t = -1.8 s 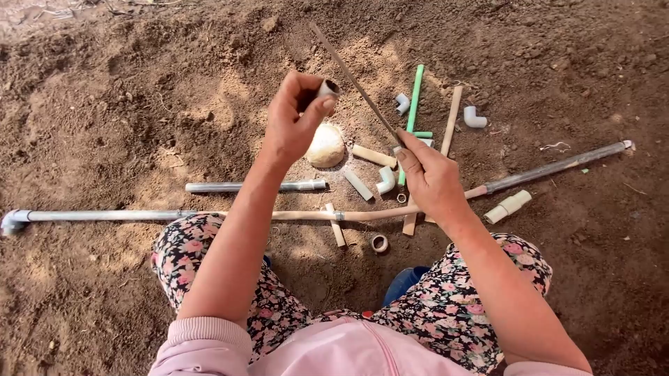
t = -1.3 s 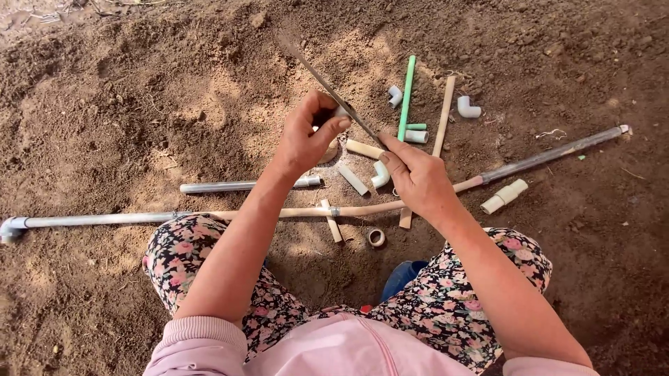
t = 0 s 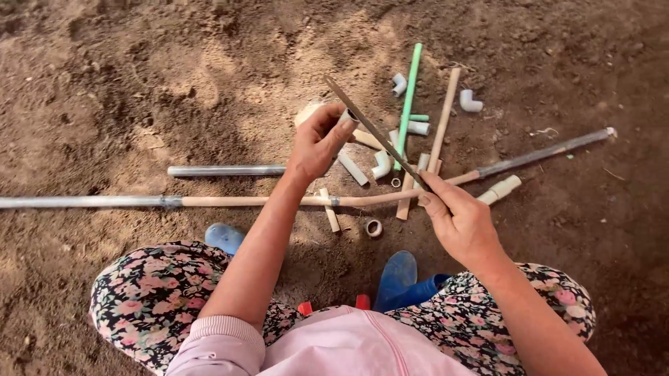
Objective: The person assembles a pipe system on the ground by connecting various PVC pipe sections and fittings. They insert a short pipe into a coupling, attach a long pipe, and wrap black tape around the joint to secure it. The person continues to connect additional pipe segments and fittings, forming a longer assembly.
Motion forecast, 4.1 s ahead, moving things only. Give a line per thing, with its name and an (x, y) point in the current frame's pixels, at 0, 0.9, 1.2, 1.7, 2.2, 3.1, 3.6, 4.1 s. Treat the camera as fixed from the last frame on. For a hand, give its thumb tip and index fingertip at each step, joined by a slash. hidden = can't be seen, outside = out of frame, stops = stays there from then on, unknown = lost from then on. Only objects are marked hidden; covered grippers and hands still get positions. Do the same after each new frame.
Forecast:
long metal file: (378, 136) (349, 137) (355, 141) (378, 141) (365, 147) (406, 167) (396, 170) (420, 147)
grey PVC pipe with elbow: (339, 127) (280, 142) (312, 150) (371, 177) (334, 150) (324, 169) (319, 179) (319, 179)
left hand: (355, 122)/(352, 108) (327, 118)/(316, 113) (339, 147)/(332, 137) (384, 177)/(379, 160) (351, 152)/(340, 141) (362, 169)/(351, 175) unknown
right hand: (424, 194)/(421, 172) (390, 187)/(384, 174) (391, 188)/(388, 167) (407, 179)/(403, 167) (401, 189)/(398, 171) (430, 195)/(427, 178) (423, 200)/(423, 181) (442, 173)/(444, 157)

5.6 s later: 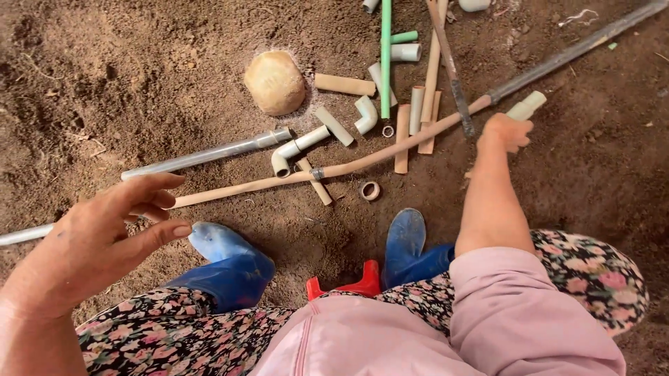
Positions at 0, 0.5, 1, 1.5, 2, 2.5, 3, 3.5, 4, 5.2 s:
grey PVC pipe with elbow: (298, 145) (298, 145) (298, 145) (298, 145) (261, 121) (247, 99) (272, 111) (268, 115) (271, 120) (298, 56)
grey-green stepped PVC coupling: (523, 110) (517, 116) (342, 58) (275, 144) outside (378, 127) (159, 340) outside outside outside
left hand: (185, 234)/(185, 184) (203, 224)/(198, 187) (209, 213)/(202, 168) (214, 210)/(201, 174) (230, 171)/(204, 107) (209, 175)/(210, 128) (237, 178)/(241, 140) (223, 181)/(232, 146) (236, 184)/(243, 151) (272, 142)/(262, 128)
right hand: (506, 121)/(523, 124) (506, 122)/(518, 119) (360, 77)/(370, 55) (323, 145)/(320, 127) (234, 142)/(246, 100) (437, 88)/(468, 52) (374, 131)/(346, 73) (370, 136)/(348, 80) (373, 137)/(354, 81) (326, 183)/(314, 152)

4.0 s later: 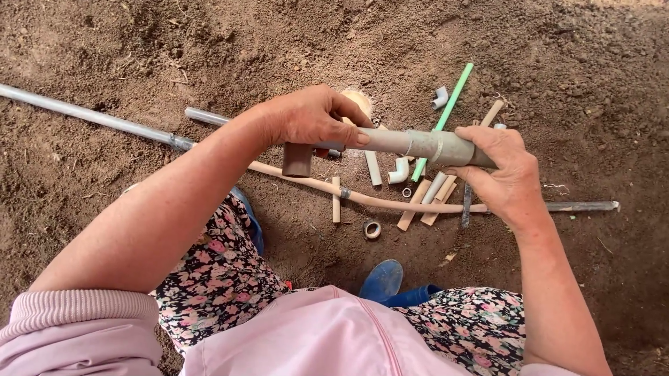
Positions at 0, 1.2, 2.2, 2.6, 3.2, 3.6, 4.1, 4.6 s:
grey PVC pipe with elbow: (334, 136) (383, 105) (369, 165) (364, 164) (344, 190) (332, 186) (311, 178) (309, 186)
grey-green stepped PVC coupling: (447, 148) (406, 167) (501, 132) (490, 135) (431, 158) (418, 159) (405, 155) (401, 161)
left hand: (369, 144)/(372, 131) (415, 130)/(399, 123) (403, 192)/(395, 174) (394, 191)/(389, 158) (395, 208)/(393, 159) (385, 211)/(383, 159) (387, 190)/(378, 161) (394, 181)/(385, 156)
right hand: (449, 169)/(462, 129) (402, 183)/(399, 161) (496, 140)/(486, 124) (480, 143)/(477, 126) (414, 173)/(414, 147) (449, 146)/(447, 133) (480, 132)/(436, 131) (424, 148)/(425, 134)

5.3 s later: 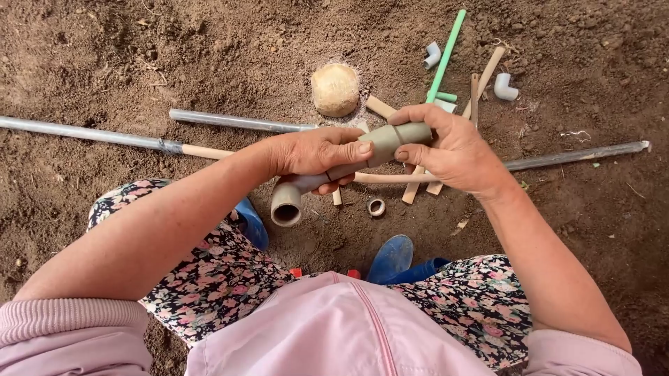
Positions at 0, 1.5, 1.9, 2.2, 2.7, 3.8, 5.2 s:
grey PVC pipe with elbow: (311, 182) (326, 178) (238, 146) (270, 181) (222, 127) (221, 136) (267, 167)
grey-green stepped PVC coupling: (383, 144) (366, 101) (322, 97) (349, 138) (289, 60) (306, 72) (357, 123)
medium-length dark grey pipe: (251, 123) (251, 123) (251, 123) (251, 123) (251, 123) (267, 39) (598, 127)
left hand: (376, 146)/(368, 162) (365, 97)/(368, 117) (317, 88)/(315, 122) (341, 135)/(339, 156) (287, 60)/(298, 57) (304, 78)/(314, 87) (352, 139)/(350, 106)
right hand: (401, 150)/(399, 117) (307, 206)/(309, 170) (358, 177)/(357, 156) (376, 139)/(367, 104) (382, 133)/(390, 131) (327, 128)/(325, 113) (504, 89)/(500, 98)

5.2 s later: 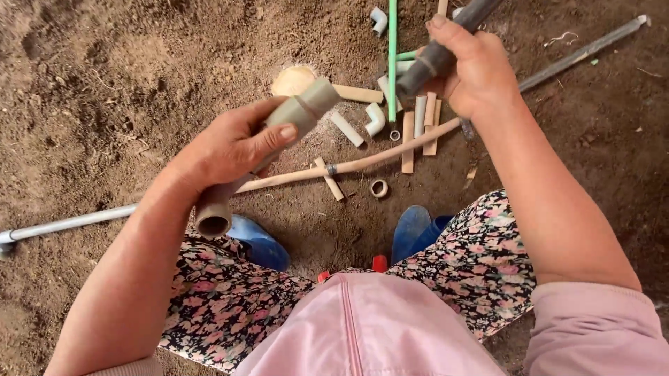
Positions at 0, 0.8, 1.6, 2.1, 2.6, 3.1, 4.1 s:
grey PVC pipe with elbow: (225, 190) (199, 200) (197, 196) (196, 192) (204, 182) (226, 182) (244, 179)
grey-green stepped PVC coupling: (296, 116) (268, 125) (274, 128) (272, 128) (271, 115) (296, 115) (310, 110)
medium-length dark grey pipe: (460, 26) (454, 51) (458, 43) stops
short wide grey PVC pipe: (388, 92) (388, 92) (388, 92) (396, 90) (391, 25) (409, 13) (401, 59)
left hand: (289, 133)/(287, 102) (267, 140)/(269, 118) (274, 139)/(267, 115) (272, 144)/(268, 121) (273, 126)/(268, 114) (284, 127)/(308, 118) (303, 124)/(309, 110)
right hand: (429, 23)/(433, 33) (450, 86)/(460, 84) (368, 125)/(375, 119) (388, 108)/(400, 94) (373, 55)/(371, 47) (396, 42)/(387, 27) (380, 71)/(369, 83)

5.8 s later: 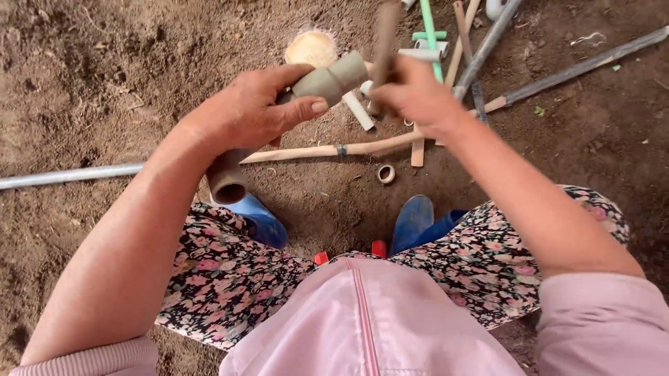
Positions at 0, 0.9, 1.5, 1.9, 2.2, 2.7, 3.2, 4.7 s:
grey PVC pipe with elbow: (232, 161) (255, 161) (263, 166) (262, 163) (250, 158) (229, 157) (231, 154) (226, 159)
grey-green stepped PVC coupling: (322, 86) (339, 106) (347, 110) (348, 103) (332, 94) (308, 92) stops
short thin brown pipe: (384, 52) (448, 43) (420, 64) (421, 60) (452, 44) (405, 92) stops
short tan pipe: (418, 146) (418, 146) (418, 146) (418, 146) (418, 146) (418, 146) (411, 118) (409, 113)
left hand: (328, 105)/(319, 82) (337, 121)/(340, 95) (345, 123)/(351, 100) (342, 120)/(341, 95) (329, 108)/(327, 82) (307, 106)/(298, 82) (311, 109)/(304, 83) (309, 112)/(299, 81)
right hand: (372, 100)/(365, 89) (431, 41)/(411, 55) (398, 76)/(400, 73) (431, 43)/(418, 55) (464, 24)/(451, 36) (408, 117)/(418, 120) (400, 123)/(412, 116) (421, 102)/(435, 93)

